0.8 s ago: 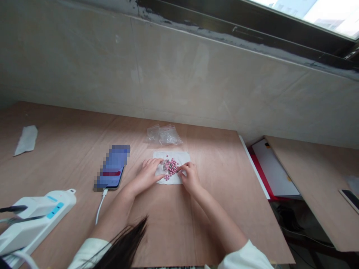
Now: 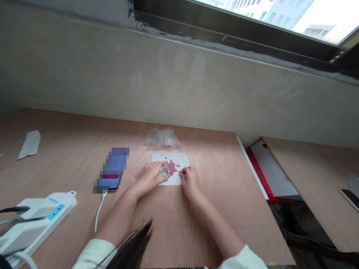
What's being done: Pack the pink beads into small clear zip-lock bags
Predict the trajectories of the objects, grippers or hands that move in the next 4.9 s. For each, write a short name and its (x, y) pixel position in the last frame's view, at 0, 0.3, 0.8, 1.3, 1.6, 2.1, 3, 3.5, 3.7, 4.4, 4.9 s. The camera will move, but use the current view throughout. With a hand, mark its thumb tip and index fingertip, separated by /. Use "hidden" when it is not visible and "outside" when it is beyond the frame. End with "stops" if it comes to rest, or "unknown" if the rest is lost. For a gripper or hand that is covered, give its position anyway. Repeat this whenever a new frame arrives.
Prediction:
small clear zip-lock bag: (163, 171) (162, 173) (162, 171) (166, 169) (164, 174) (167, 177) (168, 175) (203, 168) (205, 171) stops
small clear zip-lock bag: hidden hidden hidden hidden hidden hidden hidden hidden (168, 138) (168, 168) (169, 174)
left hand: (166, 177)/(167, 165) (165, 178)/(166, 166) (166, 177)/(166, 165) (167, 173)/(166, 161) (161, 166)/(162, 165) (162, 171)/(162, 175) (166, 167)/(164, 173) (153, 177)/(153, 182) (153, 178)/(154, 184) (155, 174)/(160, 175) (164, 178)/(162, 182)
right hand: (182, 174)/(181, 175) (181, 173)/(180, 171) (179, 168)/(177, 168) (165, 170)/(166, 169) (172, 169)/(172, 166) (175, 170)/(176, 173) (173, 171)/(174, 174) (205, 162)/(208, 158) (179, 148)/(176, 139) (180, 169)/(180, 167) (175, 172)/(177, 174)

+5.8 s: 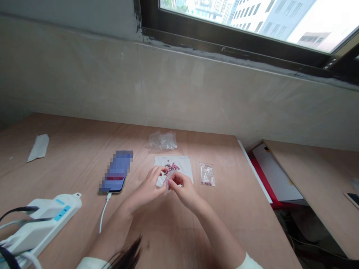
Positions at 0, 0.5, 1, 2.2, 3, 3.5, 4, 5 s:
small clear zip-lock bag: (165, 179) (165, 175) (160, 174) (159, 170) (158, 167) (158, 171) (159, 168) (159, 167)
left hand: (163, 181)/(167, 174) (166, 183)/(166, 168) (164, 181)/(161, 169) (163, 176)/(160, 165) (161, 173)/(158, 163) (161, 177)/(158, 167) (163, 174)/(160, 165) (163, 173)/(159, 163)
right hand: (170, 181)/(172, 186) (175, 170)/(174, 174) (175, 169)/(173, 169) (176, 167)/(176, 169) (166, 159)/(166, 162) (173, 165)/(172, 164) (168, 164)/(166, 164) (170, 160)/(169, 159)

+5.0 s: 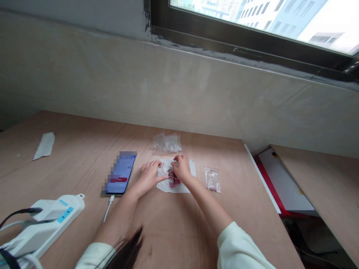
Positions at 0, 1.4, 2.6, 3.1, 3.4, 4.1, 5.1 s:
small clear zip-lock bag: (163, 170) (177, 182) (180, 190) (216, 179) (212, 178) stops
small clear zip-lock bag: hidden hidden hidden hidden (172, 144) (171, 145) (175, 180)
left hand: (167, 176)/(163, 166) (170, 177)/(170, 178) (164, 176)/(165, 175) (158, 184)/(160, 185) (156, 185)/(160, 186) (156, 185)/(160, 187) (168, 186)/(167, 188)
right hand: (174, 163)/(173, 161) (186, 176)/(186, 180) (183, 189)/(183, 192) (213, 173)/(219, 169) (182, 155)/(181, 146) (173, 152)/(173, 145) (184, 178)/(187, 177)

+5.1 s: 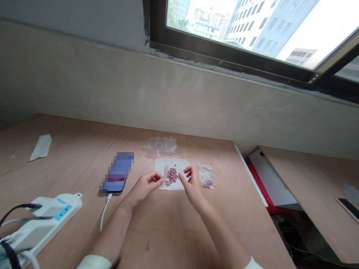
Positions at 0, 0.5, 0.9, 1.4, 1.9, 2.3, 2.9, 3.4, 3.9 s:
small clear zip-lock bag: (171, 175) (169, 180) (165, 175) (164, 185) (161, 177) stops
left hand: (165, 180)/(164, 183) (165, 180)/(162, 186) (160, 177)/(167, 164) (167, 197)/(170, 174) (165, 183)/(165, 169) (166, 183)/(164, 169) stops
right hand: (179, 173)/(182, 173) (171, 182)/(173, 188) (171, 182)/(172, 186) (171, 181)/(173, 189) (183, 175)/(181, 175) (172, 167)/(172, 166) (172, 169)/(171, 170) (176, 174)/(176, 176) (179, 178)/(178, 178)

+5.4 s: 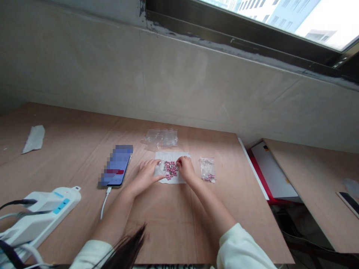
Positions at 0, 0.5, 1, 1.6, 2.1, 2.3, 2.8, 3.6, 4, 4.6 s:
small clear zip-lock bag: (160, 169) (161, 168) (162, 170) (163, 170) (162, 170) (162, 168) (166, 167) (171, 172) stops
left hand: (165, 175)/(162, 162) (167, 174)/(164, 162) (167, 177)/(164, 164) (167, 176)/(165, 164) (168, 176)/(166, 163) (168, 174)/(166, 161) (173, 172)/(166, 160) (168, 166)/(167, 169) (171, 168)/(170, 174) (168, 166)/(166, 172)
right hand: (179, 163)/(176, 164) (179, 166)/(176, 167) (179, 173)/(176, 171) (178, 175)/(178, 172) (179, 176)/(178, 176) (179, 175)/(179, 176) (171, 177)/(173, 170) (180, 166)/(179, 168) (176, 167)/(178, 170) (174, 172)/(174, 174)

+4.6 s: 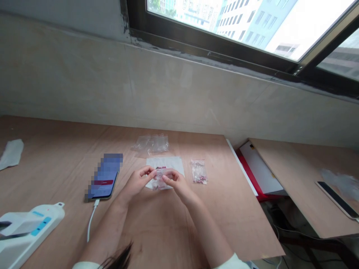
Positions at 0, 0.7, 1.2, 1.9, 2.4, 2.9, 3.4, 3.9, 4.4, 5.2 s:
small clear zip-lock bag: (161, 179) (200, 172) stops
small clear zip-lock bag: hidden hidden (157, 144) (150, 142) (161, 174) (154, 176) (153, 179) stops
left hand: (158, 171)/(156, 178) (146, 184)/(147, 187) (145, 183)/(147, 188) (142, 180)/(146, 182) (151, 180)/(151, 183) (150, 176)/(147, 182) (151, 183)/(157, 171) (152, 186)/(154, 172) stops
right hand: (164, 177)/(164, 179) (179, 158)/(178, 149) (165, 151)/(161, 145) (150, 144)/(147, 143) (170, 170)/(173, 168) (160, 177)/(161, 181) (161, 177)/(161, 181) (172, 181)/(171, 182) (170, 178)/(169, 175) (170, 179)/(168, 179)

